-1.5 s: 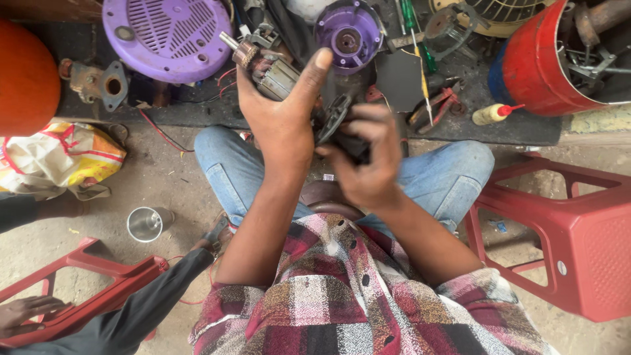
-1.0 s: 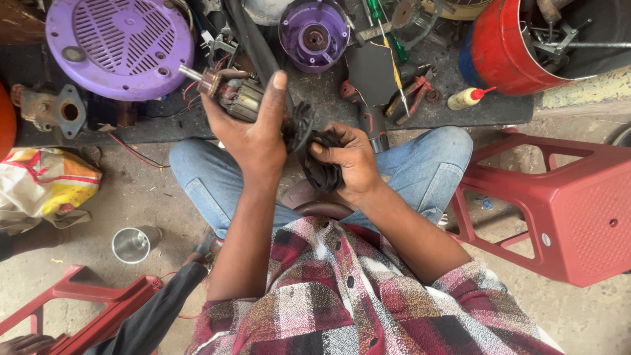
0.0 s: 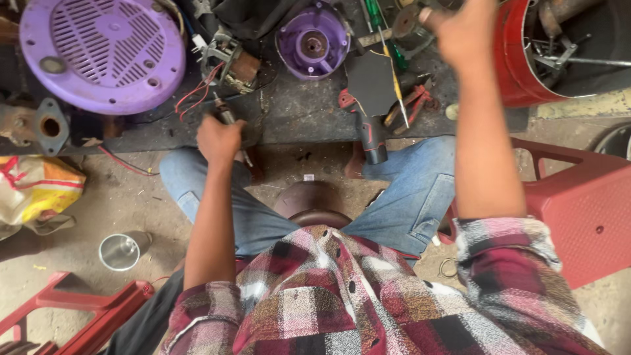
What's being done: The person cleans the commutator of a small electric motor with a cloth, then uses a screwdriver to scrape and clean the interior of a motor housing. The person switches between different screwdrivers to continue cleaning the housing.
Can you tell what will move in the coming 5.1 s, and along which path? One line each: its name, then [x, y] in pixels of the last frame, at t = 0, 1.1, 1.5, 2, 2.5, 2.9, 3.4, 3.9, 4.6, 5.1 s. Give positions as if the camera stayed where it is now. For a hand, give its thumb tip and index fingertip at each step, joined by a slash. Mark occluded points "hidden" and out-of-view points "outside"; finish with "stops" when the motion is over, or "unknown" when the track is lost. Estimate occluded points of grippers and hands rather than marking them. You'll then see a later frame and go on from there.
rusty metal motor housing: [412, 26] [392, 66] [384, 117] [327, 121] [308, 117] [305, 113] [309, 110] stops
long green-handled screwdriver: [392, 41] [392, 41] [392, 41] [392, 41] [392, 41] [390, 37] [453, 75] [389, 142] [361, 144] [340, 171]
left hand: [244, 121]/[217, 118] [312, 115]/[297, 90] [358, 155]/[322, 100] [329, 135]/[300, 108] [311, 123]/[293, 112] [306, 119]/[293, 99] [328, 135]/[295, 93] [330, 131]/[298, 90] [328, 132]/[295, 94] [329, 130]/[293, 93]
right hand: [423, 13]/outside [391, 97]/[424, 52] [381, 165]/[429, 105] [328, 150]/[346, 112] [355, 99]/[358, 84] [399, 54]/[400, 30] [470, 91]/[469, 79] [405, 148]/[413, 140] [397, 169]/[392, 161] [352, 193]/[356, 177]

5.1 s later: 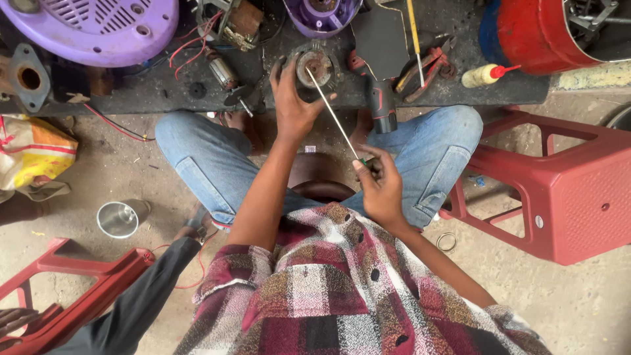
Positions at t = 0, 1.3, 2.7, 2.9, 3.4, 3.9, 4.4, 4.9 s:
long green-handled screwdriver: [347, 140] [345, 132] [358, 101] [359, 111] [352, 119] [341, 120] [358, 109] [346, 117]
left hand: [335, 98]/[297, 55] [334, 91]/[291, 63] [329, 88]/[296, 62] stops
right hand: [357, 165]/[361, 149] [356, 162]/[358, 144] [388, 123]/[383, 110] [386, 136]/[380, 119] [376, 153]/[372, 135] [364, 156]/[354, 137] [388, 142]/[382, 122] [363, 148]/[360, 123]

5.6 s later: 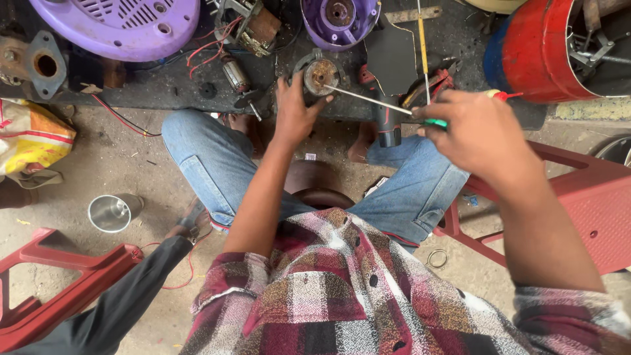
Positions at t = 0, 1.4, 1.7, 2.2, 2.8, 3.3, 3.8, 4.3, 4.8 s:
rusty metal motor housing: [320, 77] [325, 81] [324, 76] [303, 82] [312, 85] [313, 84] [316, 84] [314, 75] [319, 79]
long green-handled screwdriver: [394, 107] [385, 81] [371, 121] [378, 144] [358, 138] [378, 118] [368, 128] [341, 129] [357, 129]
left hand: [330, 99]/[304, 68] [328, 107]/[311, 68] [329, 103]/[306, 65] [316, 117]/[290, 94] [335, 113]/[294, 65] [329, 119]/[303, 69] [325, 123]/[306, 67] [323, 114]/[303, 55] [331, 115]/[305, 66]
right hand: [421, 132]/[419, 115] [431, 93]/[413, 72] [380, 152]/[373, 133] [392, 178]/[391, 154] [379, 181]/[374, 160] [401, 146]/[397, 131] [393, 161]/[388, 146] [353, 170]/[351, 144] [378, 169]/[367, 154]

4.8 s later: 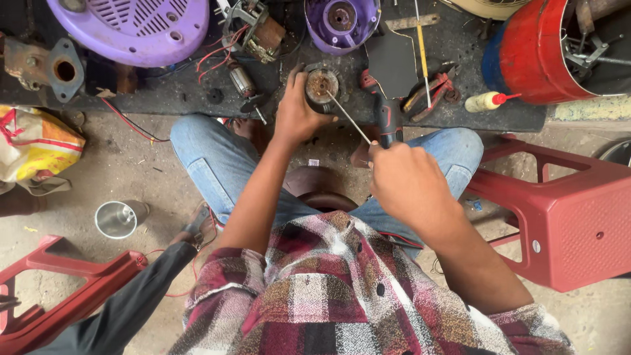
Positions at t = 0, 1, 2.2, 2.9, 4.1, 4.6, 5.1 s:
rusty metal motor housing: [321, 86] [325, 86] [324, 87] [325, 77] [322, 146] [324, 147] [332, 92]
long green-handled screwdriver: [360, 132] [394, 125] [341, 143] [375, 118] [421, 133] [419, 134] [413, 134]
left hand: [334, 120]/[308, 73] [341, 115]/[310, 74] [343, 114]/[310, 84] [333, 120]/[297, 55] [315, 128]/[320, 141] [317, 132]/[321, 150] [327, 123]/[314, 69]
right hand: [381, 170]/[370, 156] [411, 164]/[414, 147] [344, 182]/[349, 156] [380, 166]/[383, 143] [418, 169]/[426, 154] [417, 169]/[424, 153] [413, 167]/[422, 153]

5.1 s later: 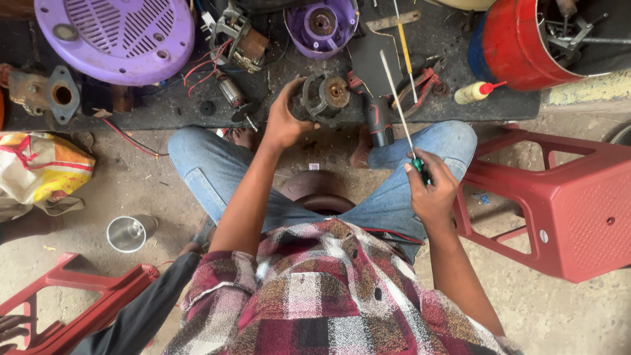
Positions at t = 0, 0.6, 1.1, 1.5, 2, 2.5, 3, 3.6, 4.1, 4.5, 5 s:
rusty metal motor housing: [323, 96] [307, 97] [309, 98] [309, 95] [306, 94] [312, 99] [313, 102] [319, 95] [319, 94] [319, 96] [314, 97]
long green-handled screwdriver: [405, 130] [375, 140] [353, 143] [359, 129] [368, 117] [364, 149] [336, 158] [339, 140] [376, 118] [385, 118] [418, 99]
left hand: [321, 127]/[304, 76] [326, 125]/[282, 76] [329, 122]/[287, 77] [326, 121]/[292, 72] [314, 126]/[303, 66] [313, 130]/[313, 71] [315, 133]/[306, 76] [322, 124]/[305, 68] [324, 122]/[306, 67] [326, 124]/[304, 68] [335, 131]/[285, 91]
right hand: [408, 163]/[415, 148] [394, 170]/[398, 160] [369, 178]/[366, 165] [379, 156]/[380, 149] [385, 139]/[391, 125] [385, 179]/[385, 169] [347, 209]/[348, 184] [349, 188]/[352, 166] [392, 171]/[397, 148] [396, 168]/[403, 146] [415, 165]/[436, 143]

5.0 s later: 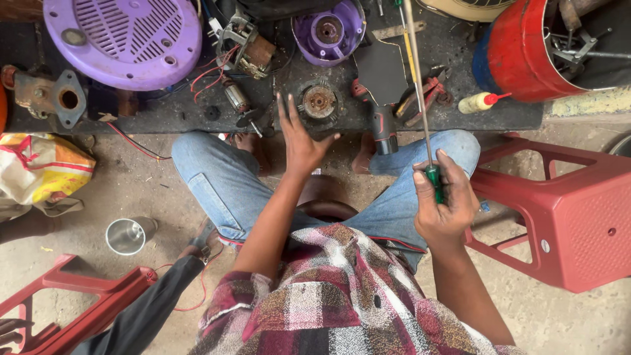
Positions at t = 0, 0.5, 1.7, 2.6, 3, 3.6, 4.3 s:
rusty metal motor housing: [317, 103] [334, 161] [310, 102] [327, 107] [327, 107] [329, 107] [326, 99]
long green-handled screwdriver: [423, 108] [453, 113] [586, 57] [383, 157] [353, 165] [379, 157] [366, 147]
left hand: [338, 137]/[289, 96] [332, 165]/[321, 147] [323, 134]/[290, 89] [344, 135]/[308, 85] [343, 131]/[305, 86] [343, 135]/[313, 84] [340, 128]/[309, 71]
right hand: [419, 173]/[440, 152] [439, 171]/[458, 153] [539, 17]/outside [400, 184]/[400, 171] [364, 210]/[366, 198] [394, 191]/[400, 180] [383, 180]/[384, 169]

